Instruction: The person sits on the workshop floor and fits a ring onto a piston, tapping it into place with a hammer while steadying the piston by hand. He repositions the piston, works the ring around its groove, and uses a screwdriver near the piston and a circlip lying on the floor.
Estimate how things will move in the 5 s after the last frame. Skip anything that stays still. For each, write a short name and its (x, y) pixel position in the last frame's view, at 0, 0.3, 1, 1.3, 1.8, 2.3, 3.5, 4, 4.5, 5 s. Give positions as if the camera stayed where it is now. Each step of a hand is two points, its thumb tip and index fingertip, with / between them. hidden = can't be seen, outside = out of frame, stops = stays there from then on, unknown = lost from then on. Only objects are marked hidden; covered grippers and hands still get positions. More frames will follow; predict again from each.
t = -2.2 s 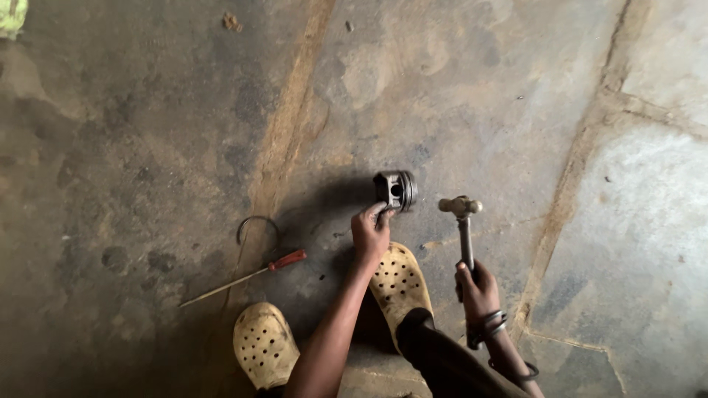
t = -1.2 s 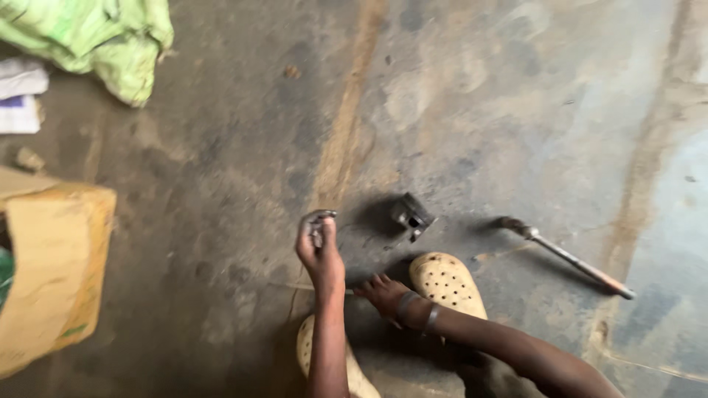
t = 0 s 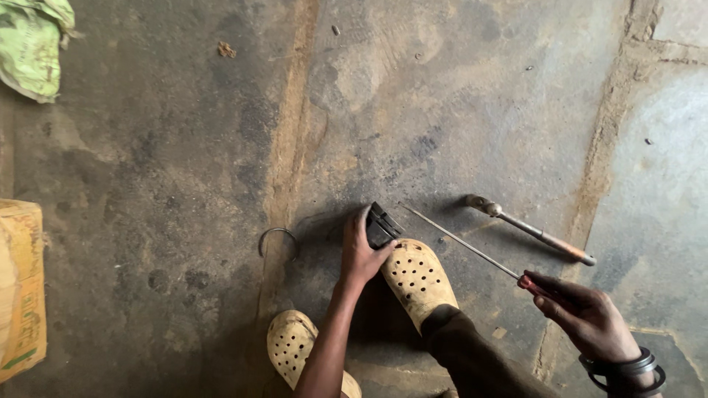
red-handled screwdriver: (489, 260) (490, 272) (471, 256) (434, 267) (424, 267) (422, 267) (423, 266) (420, 266) (436, 295) (415, 222)
left hand: (394, 242)/(366, 204) (395, 243)/(367, 205) (401, 242)/(368, 206) (404, 242)/(371, 204) (409, 242)/(375, 204) (410, 242)/(376, 204) (411, 242)/(376, 204) (413, 242)/(377, 203) (440, 263)/(453, 218) (428, 222)/(425, 230)
right hand: (540, 301)/(531, 276) (536, 308)/(530, 280) (536, 302)/(545, 286) (519, 341)/(473, 307) (502, 315)/(479, 308) (498, 317)/(476, 309) (503, 319)/(480, 308) (499, 318)/(477, 307) (433, 301)/(426, 287) (512, 222)/(534, 208)

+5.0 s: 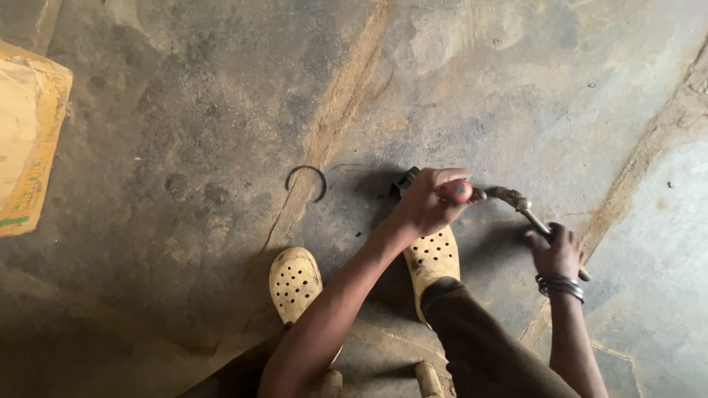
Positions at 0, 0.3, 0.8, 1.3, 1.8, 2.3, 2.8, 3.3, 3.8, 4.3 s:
ball-peen hammer: (538, 223) (520, 218) (590, 245) outside (679, 247) (526, 248) (502, 257) (504, 264) stops
red-handled screwdriver: (455, 191) (450, 180) (469, 172) (485, 173) (421, 147) (386, 139) (384, 170) (391, 170) (396, 173) (419, 168)
left hand: (467, 195)/(460, 202) (454, 179)/(445, 185) (468, 169)/(477, 183) (485, 167)/(487, 179) (429, 139)/(431, 161) (398, 133)/(396, 143) (388, 181)/(402, 171) (396, 172)/(406, 175) (407, 174)/(415, 177) (429, 180)/(431, 175)
right hand: (523, 227)/(546, 220) (515, 232)/(516, 244) (583, 290)/(574, 279) outside/(688, 344) (654, 297)/(635, 291) (522, 275)/(514, 280) (497, 278)/(492, 284) (499, 285)/(493, 290) stops

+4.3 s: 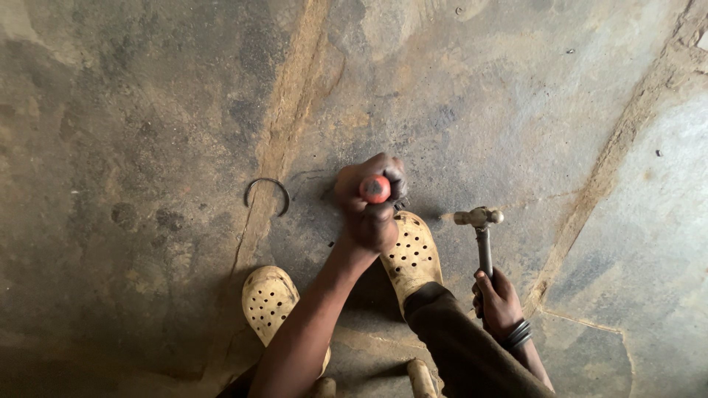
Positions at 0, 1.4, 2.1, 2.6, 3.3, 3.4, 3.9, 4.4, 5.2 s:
ball-peen hammer: (483, 249) (487, 250) (515, 240) (545, 257) (536, 258) (532, 257) (524, 252) (520, 253) (517, 253)
red-handled screwdriver: (375, 189) (361, 220) (432, 211) (404, 172) (390, 171) (386, 170) (378, 163) (385, 174) (397, 173)
left hand: (383, 210)/(391, 190) (396, 191)/(383, 216) (462, 198)/(436, 211) (432, 159)/(422, 176) (423, 154)/(403, 180) (420, 149)/(393, 182) (410, 143)/(390, 177) (418, 155)/(400, 185) (434, 157)/(402, 187)
right hand: (479, 272)/(475, 278) (481, 275)/(476, 278) (507, 271)/(494, 270) (534, 289)/(519, 288) (525, 291)/(514, 288) (523, 290)/(511, 287) (517, 288)/(504, 281) (512, 290)/(501, 283) (510, 286)/(500, 280)

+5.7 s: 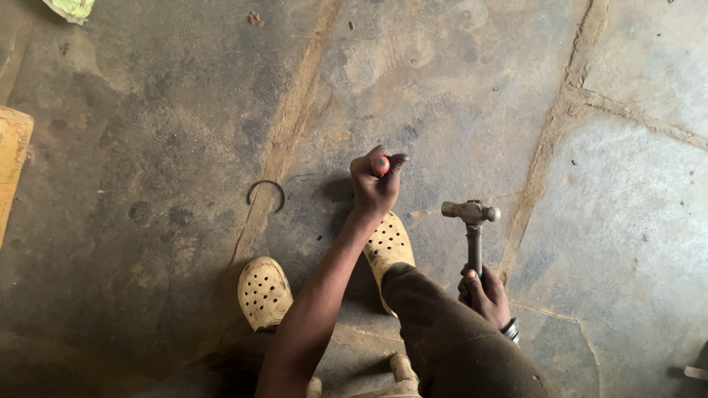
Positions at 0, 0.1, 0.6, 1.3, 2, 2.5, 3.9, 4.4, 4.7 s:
dark metal piston: (360, 186) (360, 186) (360, 186) (360, 186) (360, 186) (360, 186) (449, 230) (443, 232) (441, 241)
ball-peen hammer: (473, 245) (474, 246) (480, 240) (470, 204) (554, 225) (577, 170) (428, 204) stops
red-handled screwdriver: (379, 166) (381, 167) (386, 168) (398, 164) (408, 159) (371, 155) (169, 176) stops
left hand: (407, 156)/(384, 177) (408, 156)/(382, 178) (410, 159)/(395, 174) (407, 156)/(397, 168) (418, 145)/(401, 168) (389, 137)/(385, 155) (475, 277)/(436, 183) (465, 274)/(443, 200) (455, 287)/(435, 208)
right hand: (470, 273)/(463, 273) (470, 274)/(463, 273) (476, 272)/(467, 268) (483, 245)/(486, 245) (555, 262)/(537, 228) (557, 212)/(543, 213) (444, 247)/(440, 212) (444, 248)/(437, 216) (437, 248)/(430, 221)

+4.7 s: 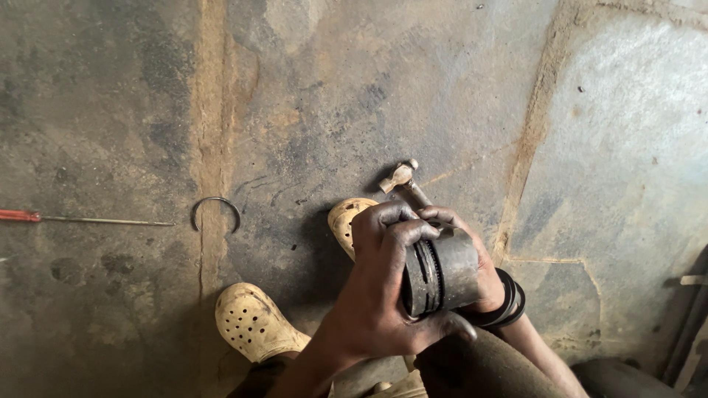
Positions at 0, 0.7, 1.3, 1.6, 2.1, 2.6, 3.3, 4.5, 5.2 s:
dark metal piston: (440, 271) (420, 252) (416, 249) (404, 241) (297, 218) (294, 242) (294, 246) (299, 260) (299, 260)
ball-peen hammer: (414, 192) (414, 192) (414, 192) (414, 192) (414, 192) (418, 214) (415, 212) (408, 217) (415, 210)
left hand: (466, 329)/(426, 231) (454, 329)/(390, 207) (451, 324)/(389, 208) (430, 305)/(377, 208) (313, 231)/(284, 198) (303, 255)/(287, 210) (313, 257)/(285, 218) (178, 241)/(148, 201) (72, 199)/(54, 197)
right hand: (434, 260)/(419, 214) (429, 255)/(407, 220) (428, 247)/(409, 224) (440, 251)/(406, 214) (449, 226)/(470, 196) (434, 226)/(452, 200) (436, 212)/(456, 194) (433, 214)/(451, 194) (449, 235)/(459, 227)

